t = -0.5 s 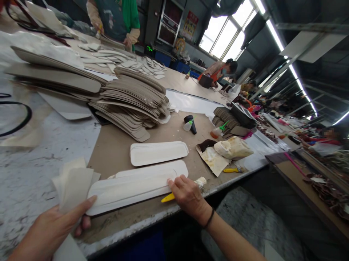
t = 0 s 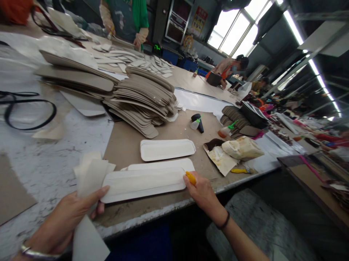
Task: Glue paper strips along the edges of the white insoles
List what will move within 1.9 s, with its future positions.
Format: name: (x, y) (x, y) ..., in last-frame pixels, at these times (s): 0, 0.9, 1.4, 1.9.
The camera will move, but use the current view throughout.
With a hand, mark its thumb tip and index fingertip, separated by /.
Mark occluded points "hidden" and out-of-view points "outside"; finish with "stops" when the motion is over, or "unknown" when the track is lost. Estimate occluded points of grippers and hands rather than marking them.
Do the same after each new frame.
yellow-handled glue brush: (193, 181) (195, 185) (194, 170) hidden
bunch of paper strips: (89, 199) (85, 201) (83, 190) (77, 192)
translucent paper strip: (146, 184) (147, 181) (154, 177) (150, 177)
white insole: (147, 184) (148, 181) (155, 177) (152, 177)
left hand: (111, 186)/(98, 210) (106, 186)/(94, 212) (107, 180)/(103, 200) (100, 182)/(94, 205)
right hand: (186, 177)/(186, 181) (180, 174)/(184, 179) (183, 167)/(185, 179) unknown

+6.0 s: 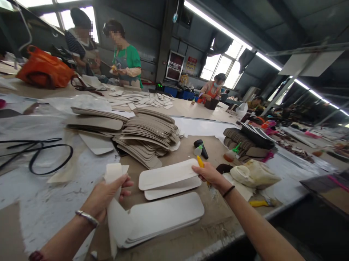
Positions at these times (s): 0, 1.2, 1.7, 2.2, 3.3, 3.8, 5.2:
yellow-handled glue brush: (203, 169) (179, 219) (175, 216) (173, 217) (175, 220) (169, 213) (187, 234)
bunch of paper strips: (115, 196) hidden (133, 198) hidden outside outside (108, 242)
translucent paper strip: (169, 174) (165, 187) stops
white insole: (169, 175) (165, 188) stops
right hand: (191, 166)/(198, 170) (169, 216)/(168, 209) (166, 219)/(164, 203) (162, 221)/(163, 209) (156, 226)/(164, 212) (175, 196)/(167, 207) (181, 229)/(179, 227)

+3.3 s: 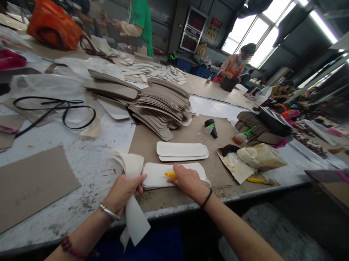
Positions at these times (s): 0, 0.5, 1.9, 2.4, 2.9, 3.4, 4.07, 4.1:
yellow-handled glue brush: (183, 178) (185, 167) (195, 186) (176, 194) (169, 186) (195, 186) (169, 185) (170, 183)
bunch of paper strips: (132, 192) (128, 194) (134, 181) (135, 180) (130, 185) (133, 186) stops
left hand: (148, 174)/(143, 185) (146, 177)/(140, 192) (149, 188)/(140, 203) (150, 188)/(141, 206) (148, 187)/(142, 202) stops
right hand: (168, 180)/(174, 172) (192, 154)/(182, 163) (191, 182)/(189, 181) (173, 191)/(172, 189) (174, 182)/(173, 185) (191, 184)/(189, 182) (172, 181)/(171, 184) (174, 179)/(173, 183)

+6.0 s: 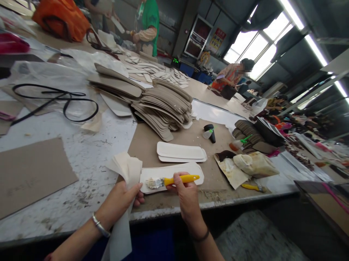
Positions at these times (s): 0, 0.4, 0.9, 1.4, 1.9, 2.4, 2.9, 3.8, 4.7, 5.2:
yellow-handled glue brush: (172, 181) (174, 182) (203, 181) (158, 185) (200, 184) (171, 178) (161, 173) (159, 172) (158, 172) (162, 161)
bunch of paper strips: (128, 192) (128, 194) (124, 196) (121, 195) (117, 200) (129, 193) (128, 190) (131, 185) hidden hidden
translucent paper strip: hidden hidden hidden (133, 171) (182, 184) (169, 190) (171, 187) (172, 186) hidden hidden
left hand: (145, 183)/(143, 196) (145, 184)/(142, 196) (141, 179)/(133, 196) (142, 182)/(141, 183) (137, 182)/(135, 191) (145, 182)/(139, 183) (143, 181)/(139, 185) (147, 175)/(144, 176) unknown
right hand: (179, 173)/(179, 177) (180, 175)/(179, 179) (205, 171)/(200, 176) (139, 175)/(145, 179) (185, 171)/(190, 176) (160, 179)/(164, 183) (155, 175)/(156, 176) (156, 174)/(156, 173) (161, 177)/(157, 178) unknown

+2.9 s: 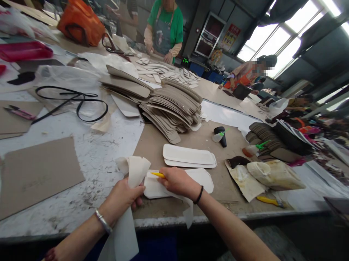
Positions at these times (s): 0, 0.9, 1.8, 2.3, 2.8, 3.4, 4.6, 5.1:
yellow-handled glue brush: (166, 178) (163, 176) (163, 176) (167, 165) (172, 152) (154, 122) (191, 147) (207, 162)
bunch of paper strips: (131, 194) (134, 189) hidden hidden (84, 161) outside (39, 187) (82, 187)
white insole: (179, 183) (179, 183) hidden hidden (129, 169) (35, 149) (127, 177) (155, 177)
translucent paper strip: (176, 194) (177, 192) hidden hidden (139, 163) (90, 144) (134, 166) (154, 172)
left hand: (147, 186)/(143, 189) (151, 179)/(148, 180) unknown
right hand: (159, 180)/(161, 180) (160, 178)/(161, 177) (166, 182)/(161, 182) unknown

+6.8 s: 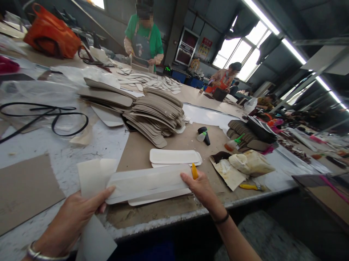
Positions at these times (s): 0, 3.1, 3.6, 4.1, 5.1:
yellow-handled glue brush: (195, 176) (202, 180) (207, 187) (214, 195) (212, 190)
bunch of paper strips: (94, 203) hidden hidden (122, 194) hidden
white insole: (151, 184) (177, 184) (173, 185) (168, 186) (164, 189)
translucent paper strip: (151, 182) (177, 182) (173, 184) (168, 185) (165, 187)
right hand: (182, 173)/(181, 175) (188, 185)/(196, 190) unknown

